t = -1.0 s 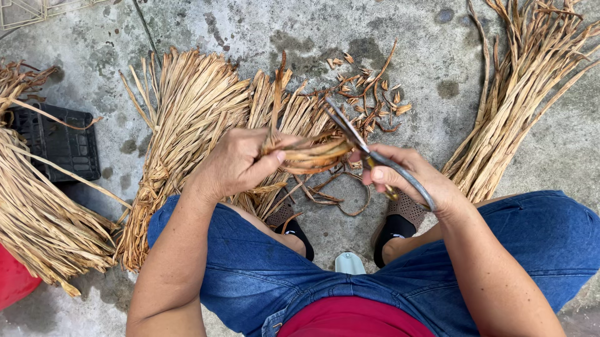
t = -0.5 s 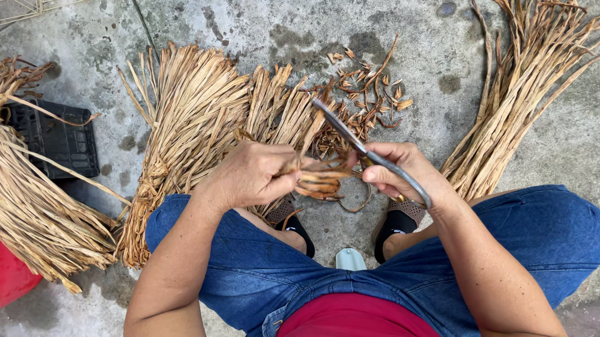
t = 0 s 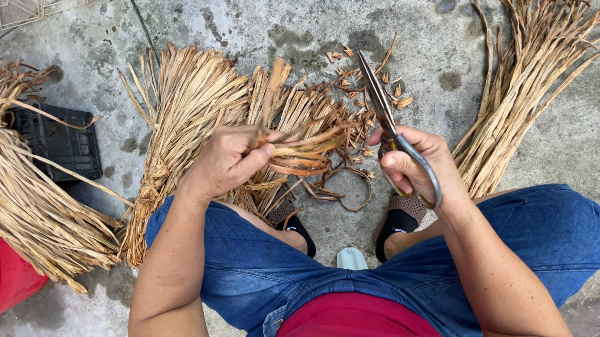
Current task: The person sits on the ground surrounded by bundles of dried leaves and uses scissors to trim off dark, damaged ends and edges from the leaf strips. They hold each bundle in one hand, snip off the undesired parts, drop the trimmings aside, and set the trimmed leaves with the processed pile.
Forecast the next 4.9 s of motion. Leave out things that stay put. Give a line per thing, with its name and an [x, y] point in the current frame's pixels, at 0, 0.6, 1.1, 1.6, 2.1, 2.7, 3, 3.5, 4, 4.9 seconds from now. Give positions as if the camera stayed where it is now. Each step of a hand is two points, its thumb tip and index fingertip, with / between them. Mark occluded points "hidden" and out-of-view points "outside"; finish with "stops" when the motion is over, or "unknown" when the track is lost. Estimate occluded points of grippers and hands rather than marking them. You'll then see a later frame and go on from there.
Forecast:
metal scissors: [392, 138] [356, 162] [366, 148] [359, 151] [391, 131] [329, 165] [331, 155] [333, 149] [348, 140] [324, 159]
small bunch of dried leaf strips: [279, 150] [271, 146] [276, 143] [242, 133] [237, 126] [212, 102] [217, 103] [223, 106] [236, 110] [226, 106]
left hand: [273, 147]/[287, 134] [271, 144]/[284, 122] [276, 142]/[281, 122] [248, 139]/[252, 117] [247, 128]/[250, 111] [196, 94]/[208, 77] [202, 99]/[216, 80] [210, 104]/[224, 86] [225, 111]/[237, 93] [210, 107]/[224, 90]
right hand: [378, 160]/[370, 147] [346, 193]/[341, 160] [350, 174]/[349, 151] [353, 170]/[344, 154] [381, 146]/[369, 139] [332, 177]/[313, 174] [333, 169]/[312, 164] [327, 165]/[314, 155] [330, 157]/[332, 140] [324, 170]/[308, 167]

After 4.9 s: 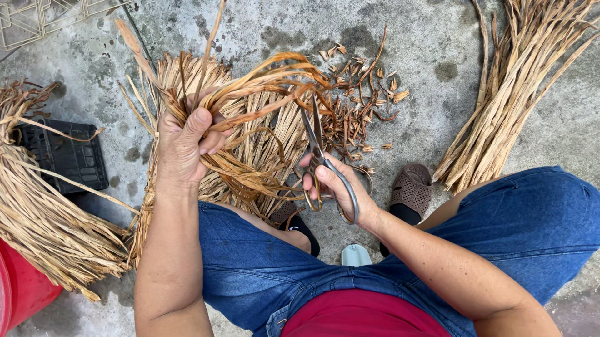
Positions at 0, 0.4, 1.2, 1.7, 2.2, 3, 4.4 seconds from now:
metal scissors: [319, 157] [329, 154] [337, 150] [339, 147] [326, 166] [329, 162] [376, 128]
small bunch of dried leaf strips: [217, 110] [220, 111] [218, 113] [221, 115] [203, 116] [201, 123] [182, 112]
left hand: [201, 112]/[215, 95] [205, 112]/[219, 95] [205, 116]/[217, 97] [207, 119]/[219, 101] [185, 119]/[200, 99] [178, 128]/[196, 106] [155, 105]/[172, 102]
right hand: [320, 168]/[304, 166] [322, 169]/[311, 165] [341, 166]/[317, 156] [339, 160]/[325, 163] [333, 171]/[309, 176] [334, 170]/[313, 173] [350, 141]/[354, 123]

